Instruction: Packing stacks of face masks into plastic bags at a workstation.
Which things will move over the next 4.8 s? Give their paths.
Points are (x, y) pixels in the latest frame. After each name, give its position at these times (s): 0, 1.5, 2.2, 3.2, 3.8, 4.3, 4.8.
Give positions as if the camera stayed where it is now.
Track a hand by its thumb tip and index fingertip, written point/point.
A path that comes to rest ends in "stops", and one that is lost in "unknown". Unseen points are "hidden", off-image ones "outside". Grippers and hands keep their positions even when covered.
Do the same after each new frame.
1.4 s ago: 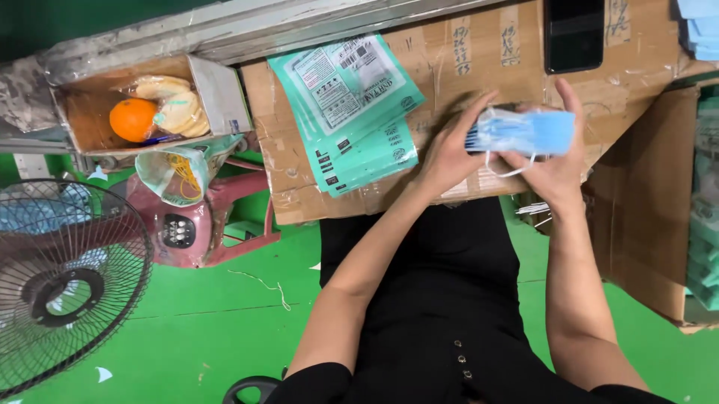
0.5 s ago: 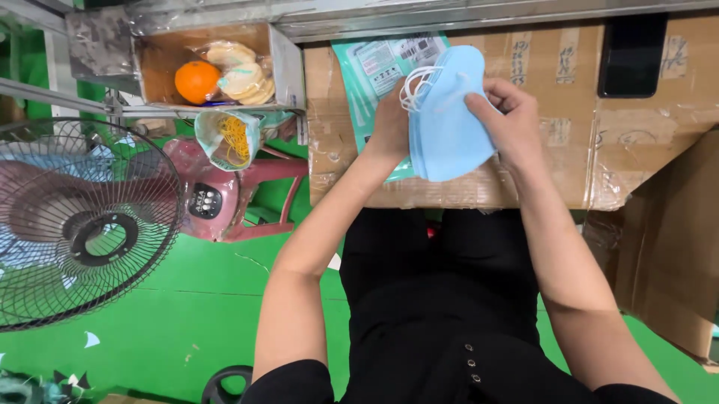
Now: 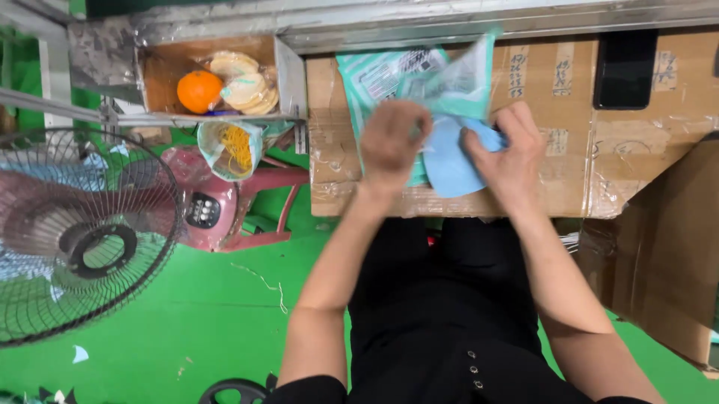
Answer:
stack of blue face masks: (458, 155) (506, 174) (510, 200) hidden hidden hidden hidden
green printed plastic bag: (447, 88) (509, 166) (519, 187) hidden hidden hidden hidden
green printed plastic bag: hidden (418, 101) (418, 101) (418, 101) (401, 94) (403, 101) (403, 93)
pile of green printed plastic bags: (384, 101) (384, 101) (384, 101) (384, 101) (404, 119) (408, 123) (396, 114)
left hand: (430, 121)/(426, 118) (478, 178)/(485, 166) (462, 175)/(465, 169) (447, 125)/(421, 71) (358, 109)/(343, 95) (377, 82)/(332, 35) outside
right hand: (470, 134)/(486, 125) (542, 167)/(560, 150) (573, 154)/(574, 158) unknown

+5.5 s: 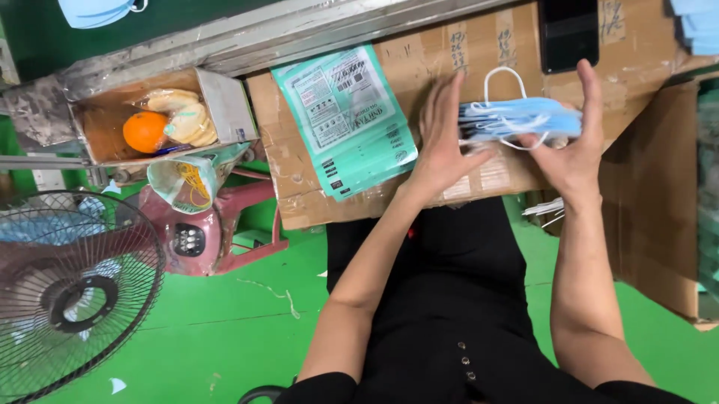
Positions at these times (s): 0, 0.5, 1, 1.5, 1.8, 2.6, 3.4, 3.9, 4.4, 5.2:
stack of blue face masks: (519, 119) (520, 132) (530, 106) (426, 124) (414, 144) (387, 121) (417, 153) (441, 178) (436, 184) (422, 199)
green printed plastic bag: (339, 101) (339, 101) (339, 101) (330, 102) (350, 101) (309, 88) (417, 153) (435, 166) (434, 175) (418, 186)
left hand: (495, 158)/(457, 76) (509, 159)/(472, 79) (473, 151)/(457, 107) (361, 139)/(362, 127) (368, 139)/(362, 129) (370, 144)/(361, 129) (409, 173)/(404, 140) (369, 161)/(371, 148) (386, 173)/(395, 157) (387, 175)/(391, 164)
right hand: (506, 140)/(581, 63) (494, 149)/(568, 71) (541, 117)/(554, 95) (451, 107)/(453, 85) (417, 134)/(423, 127) (415, 137)/(420, 114) (434, 163)/(444, 145) (501, 105)/(499, 102) (482, 125)/(486, 122) (445, 155)/(451, 154)

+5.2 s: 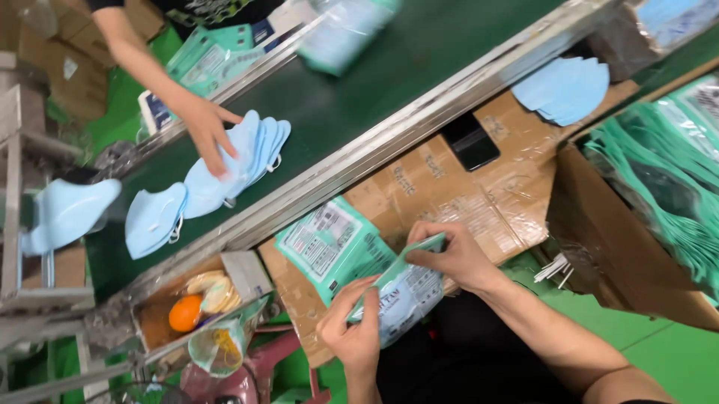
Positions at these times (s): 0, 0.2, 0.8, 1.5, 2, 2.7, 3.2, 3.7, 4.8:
stack of blue face masks: (404, 301) (402, 298) (394, 57) (394, 57) (394, 57) hidden hidden hidden hidden
stack of blue face masks: (154, 219) (154, 219) (154, 219) (154, 219) (154, 219) (154, 219) hidden hidden (261, 132)
green printed plastic bag: (401, 292) (399, 289) (404, 52) stops
pile of green printed plastic bags: (336, 252) (336, 252) (336, 252) (336, 252) (336, 252) (344, 254) (357, 250) (352, 245) (331, 252)
left hand: (368, 288)/(368, 279) (388, 288)/(385, 283) outside unknown
right hand: (409, 261)/(413, 259) (406, 277)/(406, 274) (366, 171)/(363, 132) (419, 218)/(415, 214) (420, 208)/(418, 206) (412, 202)/(407, 200) (374, 234)/(373, 215) (371, 220)/(368, 205) (394, 201)/(395, 173)

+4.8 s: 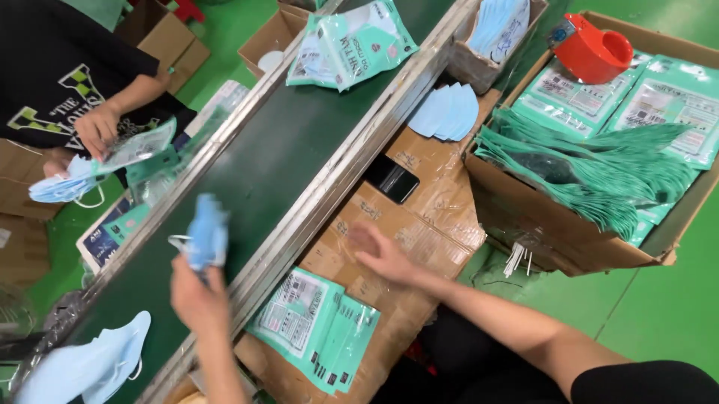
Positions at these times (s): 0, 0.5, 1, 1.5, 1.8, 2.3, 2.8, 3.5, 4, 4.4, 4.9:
stack of blue face masks: (207, 233) (375, 247) (389, 253) (400, 255) (389, 251) (366, 258) (313, 328) (329, 324) (318, 284) (321, 293) (333, 330)
green printed plastic bag: (294, 312) (294, 312) (294, 312) (294, 312) (294, 312) (293, 322) (272, 324) (306, 301) (317, 286) (333, 290) (341, 323)
left hand: (215, 265)/(198, 250) (402, 279)/(339, 251) (408, 271)/(359, 252) (422, 274)/(376, 249) (403, 269)/(367, 257) (321, 333)/(317, 324) (308, 331)/(303, 322) (333, 326)/(318, 321) (360, 309)/(347, 301) (342, 337)/(324, 327) (308, 357)/(297, 345)
right hand: (357, 253)/(350, 228) (389, 262)/(373, 213) (402, 280)/(384, 213) (414, 274)/(404, 224) (424, 243)/(416, 232) (396, 236)/(388, 221) (337, 293)/(332, 279) (349, 296)/(346, 270) (361, 296)/(358, 295) (367, 291)/(360, 269) (369, 272)/(364, 263)

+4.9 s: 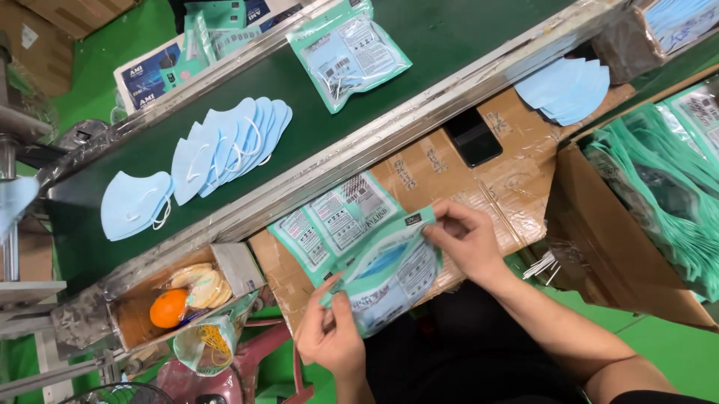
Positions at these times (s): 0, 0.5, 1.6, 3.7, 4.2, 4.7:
stack of blue face masks: (391, 278) (399, 290) hidden hidden hidden hidden
stack of blue face masks: (230, 146) (230, 146) (407, 231) (460, 240) (450, 265) (465, 260)
green printed plastic bag: (388, 273) (391, 283) hidden outside stops
left hand: (338, 293)/(331, 278) (359, 290)/(358, 281) (415, 236)/(416, 203) unknown
right hand: (427, 231)/(424, 219) (411, 249)/(411, 246) (431, 218)/(429, 188) (428, 231)/(428, 215) (412, 250)/(416, 237) (415, 237)/(427, 207)

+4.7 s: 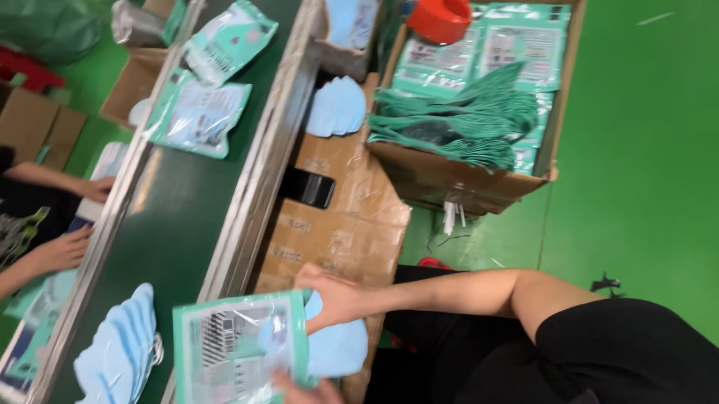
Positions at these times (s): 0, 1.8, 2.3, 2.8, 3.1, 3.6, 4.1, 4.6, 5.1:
stack of blue face masks: (320, 337) outside hidden hidden hidden hidden hidden hidden hidden
stack of blue face masks: (118, 350) (118, 350) (118, 350) (118, 350) (87, 356) (305, 233) (339, 255) (321, 248) (283, 331)
green printed plastic bag: (242, 350) outside outside (196, 322) (128, 262) hidden hidden hidden hidden
left hand: (285, 363)/(293, 350) outside outside outside (83, 355)/(53, 356) (301, 293)/(254, 289) (352, 288)/(280, 290) (309, 330)/(271, 331) (249, 394)/(241, 389)

